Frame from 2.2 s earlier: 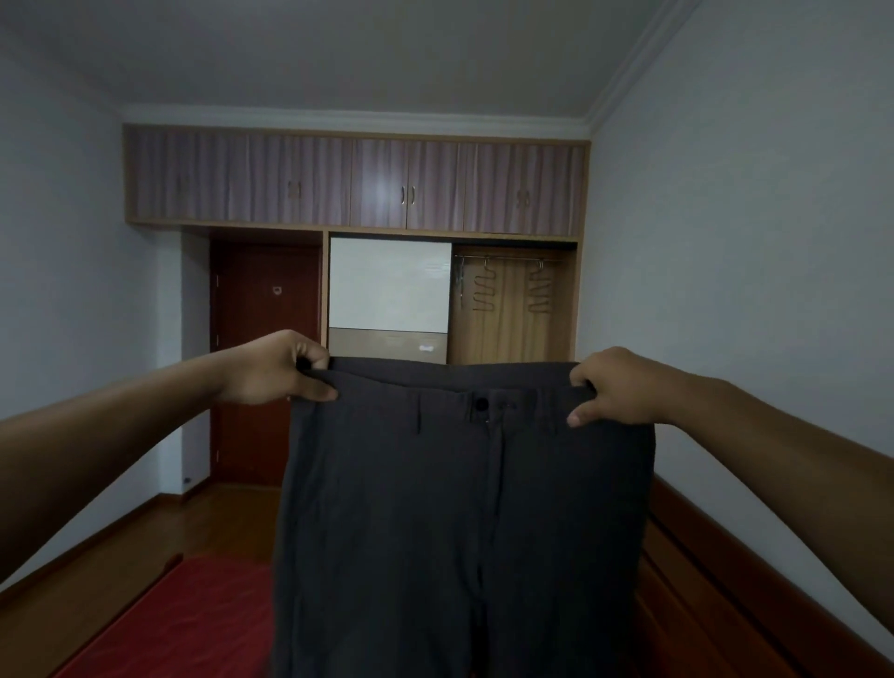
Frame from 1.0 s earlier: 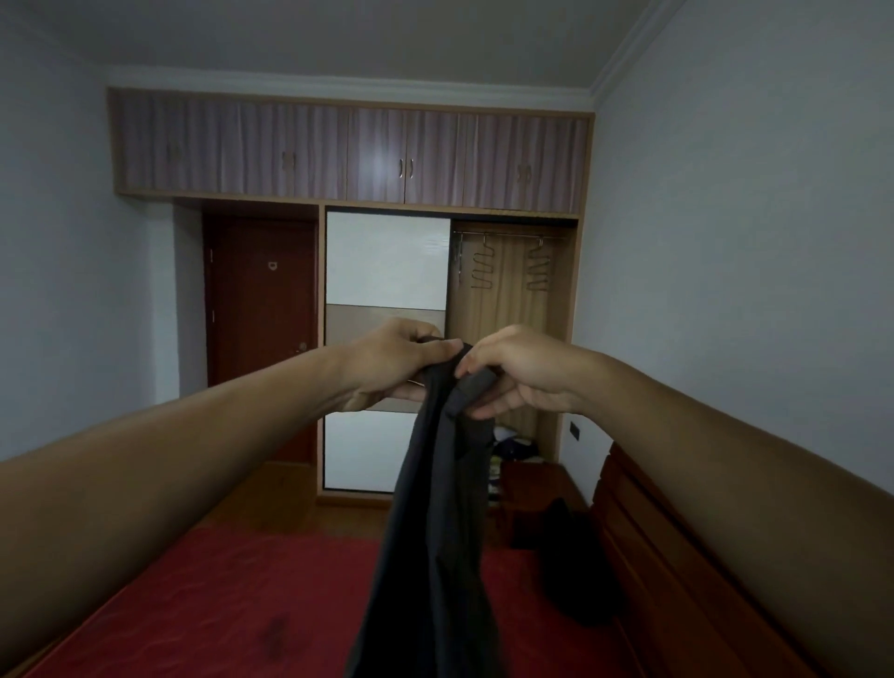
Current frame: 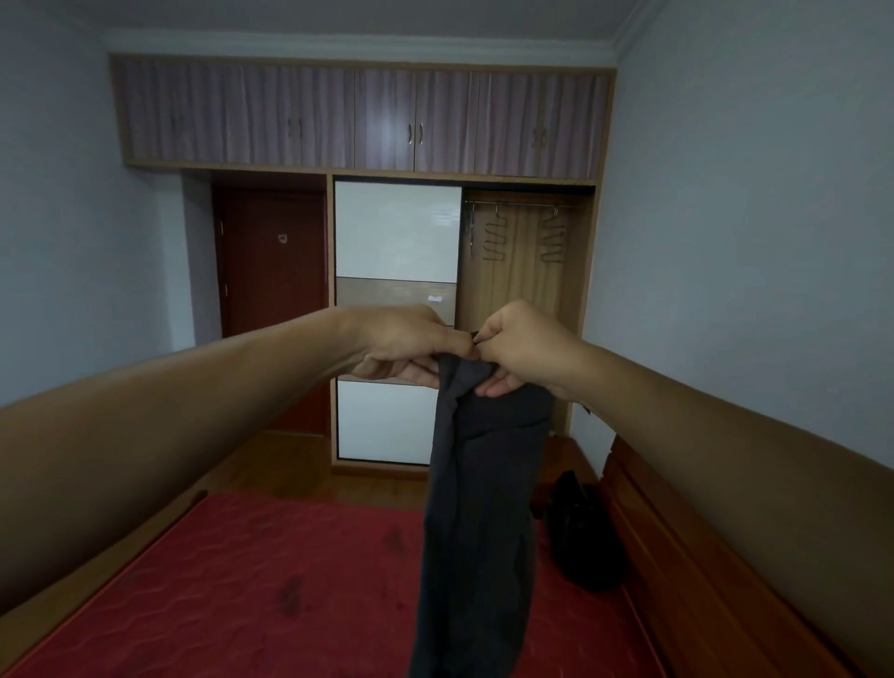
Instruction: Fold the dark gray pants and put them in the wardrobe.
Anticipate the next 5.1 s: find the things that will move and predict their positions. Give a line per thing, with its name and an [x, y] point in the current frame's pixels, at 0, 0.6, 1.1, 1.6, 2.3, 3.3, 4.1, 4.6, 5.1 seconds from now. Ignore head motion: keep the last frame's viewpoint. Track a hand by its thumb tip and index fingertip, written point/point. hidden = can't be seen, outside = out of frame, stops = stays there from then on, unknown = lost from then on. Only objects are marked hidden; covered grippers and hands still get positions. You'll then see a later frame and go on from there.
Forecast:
dark gray pants: [479, 531] [441, 527] [415, 534] [453, 536] [384, 531] [425, 512] [332, 496] [261, 496] [196, 504]
left hand: [476, 358]/[473, 364] [428, 371]/[444, 366] [376, 391]/[401, 385] [370, 389]/[388, 384] [328, 361]/[351, 343] [451, 335]/[454, 319] [327, 278]/[338, 262] [229, 292]/[236, 280] [250, 322]/[257, 310]
right hand: [472, 354]/[469, 360] [504, 381]/[511, 397] [491, 383]/[480, 392] [516, 365]/[500, 372] [473, 362]/[487, 357] [465, 351]/[486, 293] [447, 451]/[437, 452] [372, 475]/[372, 475] [266, 347]/[271, 332]

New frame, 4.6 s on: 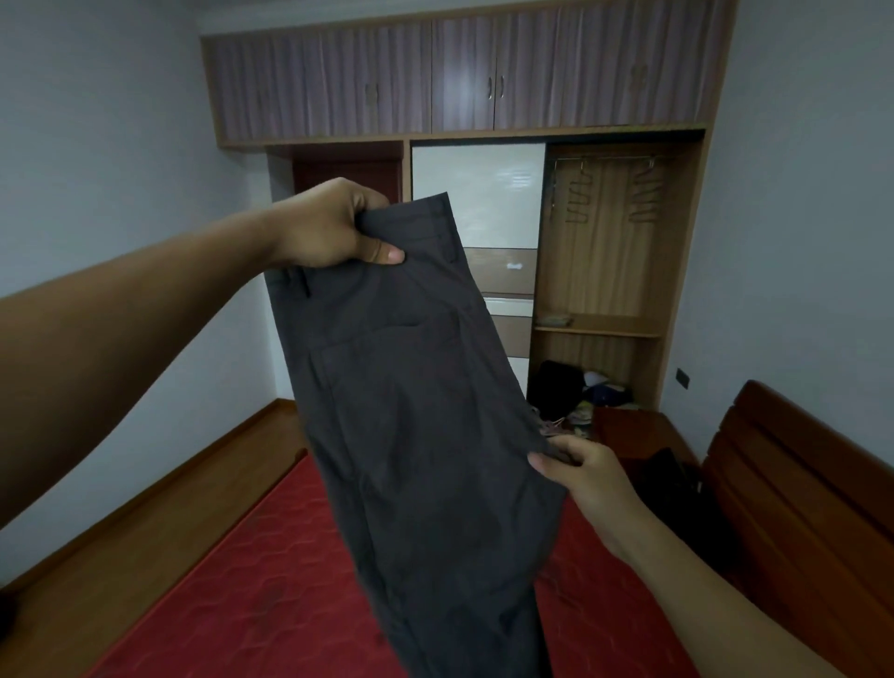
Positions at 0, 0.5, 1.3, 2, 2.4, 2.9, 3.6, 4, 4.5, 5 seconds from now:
dark gray pants: [433, 468] [385, 475] [387, 436] [443, 469] [487, 547] [547, 651] [454, 652] [462, 669] [468, 583] [468, 583]
left hand: [399, 257]/[401, 244] [425, 289]/[427, 276] [401, 210]/[414, 194] [367, 268]/[386, 254] [394, 304]/[416, 288] [431, 267]/[461, 250] [433, 467]/[446, 447] [433, 553]/[440, 539] [457, 470]/[464, 446] outside/[427, 672]
right hand: [533, 451]/[529, 451] [440, 316]/[439, 299] [491, 488]/[488, 486] [488, 237]/[492, 214] [571, 294]/[577, 272] [686, 250]/[692, 224] [540, 480]/[537, 469] [534, 557]/[525, 551] [520, 479]/[524, 460] outside

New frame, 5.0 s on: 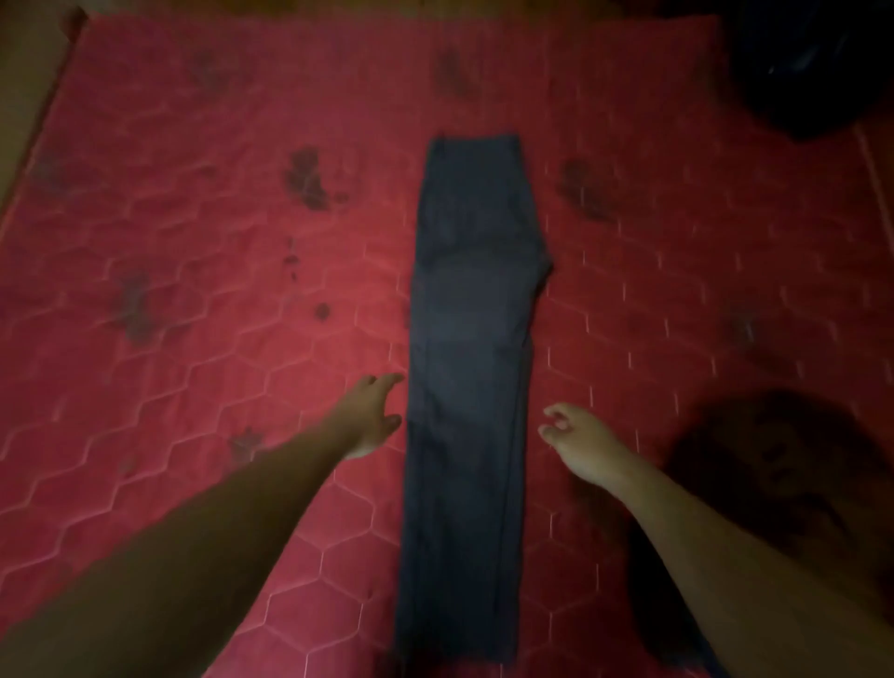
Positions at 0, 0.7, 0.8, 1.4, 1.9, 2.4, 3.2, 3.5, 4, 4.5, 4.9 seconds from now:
dark gray pants: [472, 377] [458, 450] [457, 455] [468, 441] [473, 425] [475, 409] [479, 403] [482, 388] stops
left hand: [397, 419]/[398, 375] [432, 530]/[433, 505] [433, 538]/[438, 513] [439, 580]/[444, 577] [426, 612]/[433, 604] [429, 500]/[433, 499] [431, 426]/[435, 427] [434, 405]/[421, 369] [457, 346]/[447, 317] [464, 291]/[451, 281] [466, 290]/[458, 259]
right hand: [540, 427]/[542, 416] [486, 533]/[499, 544] [493, 535]/[504, 550] [505, 570]/[501, 574] [505, 619]/[498, 608] [498, 508]/[495, 501] [516, 437]/[516, 446] [512, 411]/[525, 386] [492, 345]/[506, 315] [485, 297]/[500, 273] [482, 295]/[496, 262]

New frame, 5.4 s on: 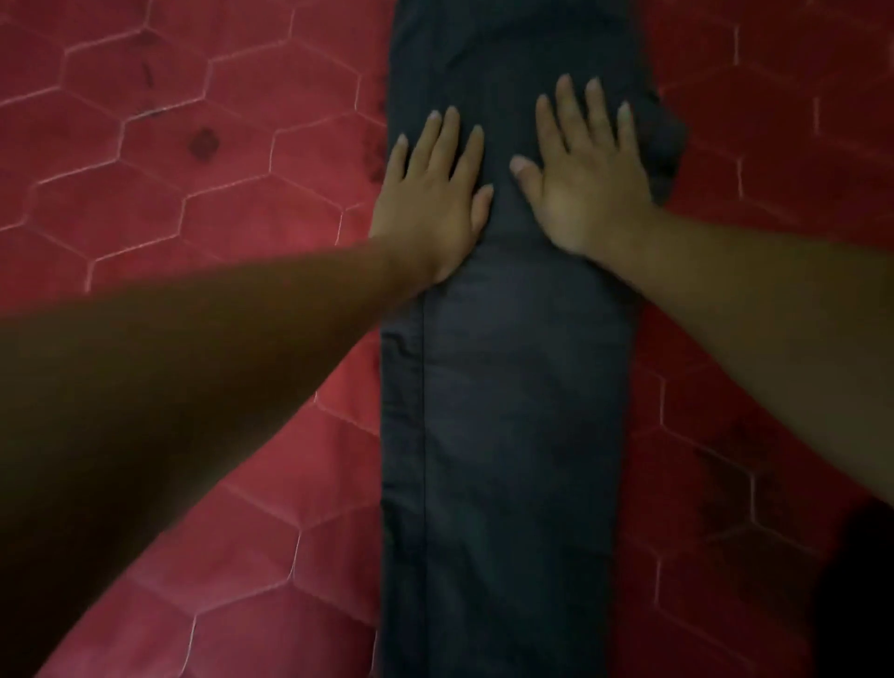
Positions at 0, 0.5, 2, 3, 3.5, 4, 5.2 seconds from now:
dark gray pants: [506, 328] [506, 328] [497, 269] [502, 274] [515, 325] [507, 328] [506, 246]
left hand: [485, 186]/[470, 134] [476, 610]/[475, 527] outside [419, 615]/[403, 596] outside [410, 582]/[397, 559] [409, 518]/[408, 497]
right hand: [519, 158]/[554, 102] [507, 617]/[536, 529] outside [566, 614]/[549, 588] outside/[568, 667] [532, 568]/[527, 568] [597, 533]/[605, 512]

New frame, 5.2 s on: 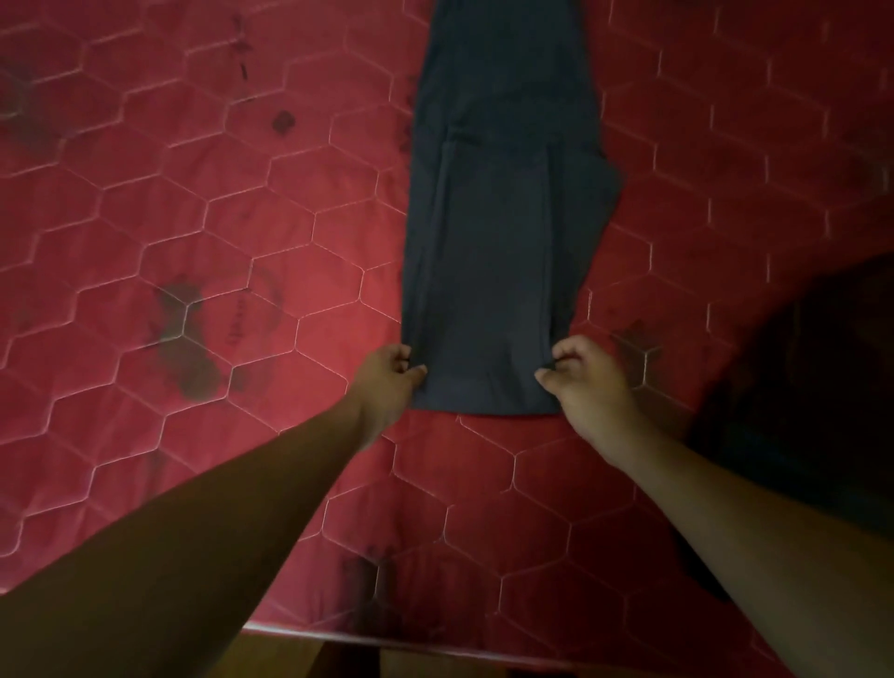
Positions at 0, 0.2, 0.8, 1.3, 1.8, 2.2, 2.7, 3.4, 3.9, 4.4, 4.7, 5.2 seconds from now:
dark gray pants: [500, 217] [499, 225] [498, 248] [492, 277] [487, 295] [481, 292] [482, 291] [484, 265] [485, 281] [488, 303] [485, 345] [479, 340]
left hand: [421, 370]/[420, 363] [409, 398]/[417, 391] [435, 378]/[426, 361] [422, 439]/[425, 433] [432, 330]/[432, 334] [425, 283]/[426, 270] [444, 280]/[442, 290] [416, 151]/[397, 141] [426, 375]/[436, 367] [434, 461]/[438, 447] [427, 501]/[433, 494] [427, 345]/[439, 341]
right hand: [538, 374]/[543, 360] [526, 398]/[526, 380] [535, 372]/[523, 366] [528, 426]/[519, 426] [513, 344]/[509, 336] [515, 292]/[527, 261] [519, 278]/[523, 281] [520, 148]/[536, 132] [499, 394]/[499, 387] [506, 456]/[506, 447] [502, 496]/[503, 494] [505, 334]/[495, 339]

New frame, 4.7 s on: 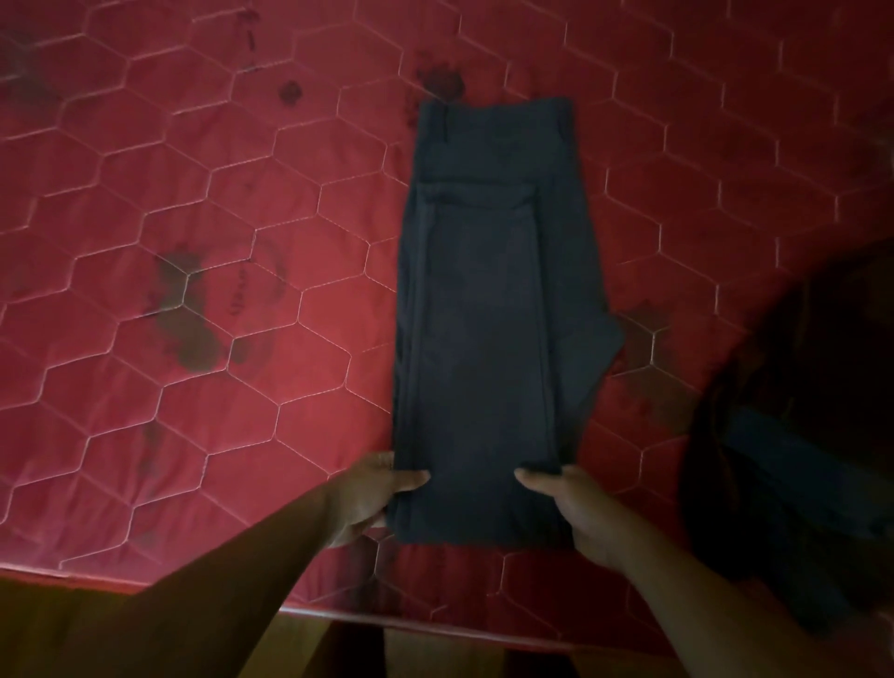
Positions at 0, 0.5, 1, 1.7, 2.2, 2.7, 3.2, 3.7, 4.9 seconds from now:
dark gray pants: [492, 322] [486, 314] [492, 285] [492, 291] [492, 291] [492, 291] [492, 291] [492, 291] [498, 238]
left hand: [429, 476]/[435, 472] [433, 320]/[445, 316] [430, 213]/[435, 199] [448, 176]/[443, 124] [470, 194]/[457, 150] [455, 361]/[460, 314] [446, 436]/[459, 391] [435, 495]/[450, 422] [432, 293]/[424, 292]
right hand: [506, 473]/[507, 473] [512, 311]/[502, 316] [531, 214]/[518, 208] [494, 182]/[510, 126] [482, 192]/[512, 147] [510, 360]/[531, 304] [488, 459]/[487, 397] [523, 504]/[499, 436] [547, 292]/[549, 289]

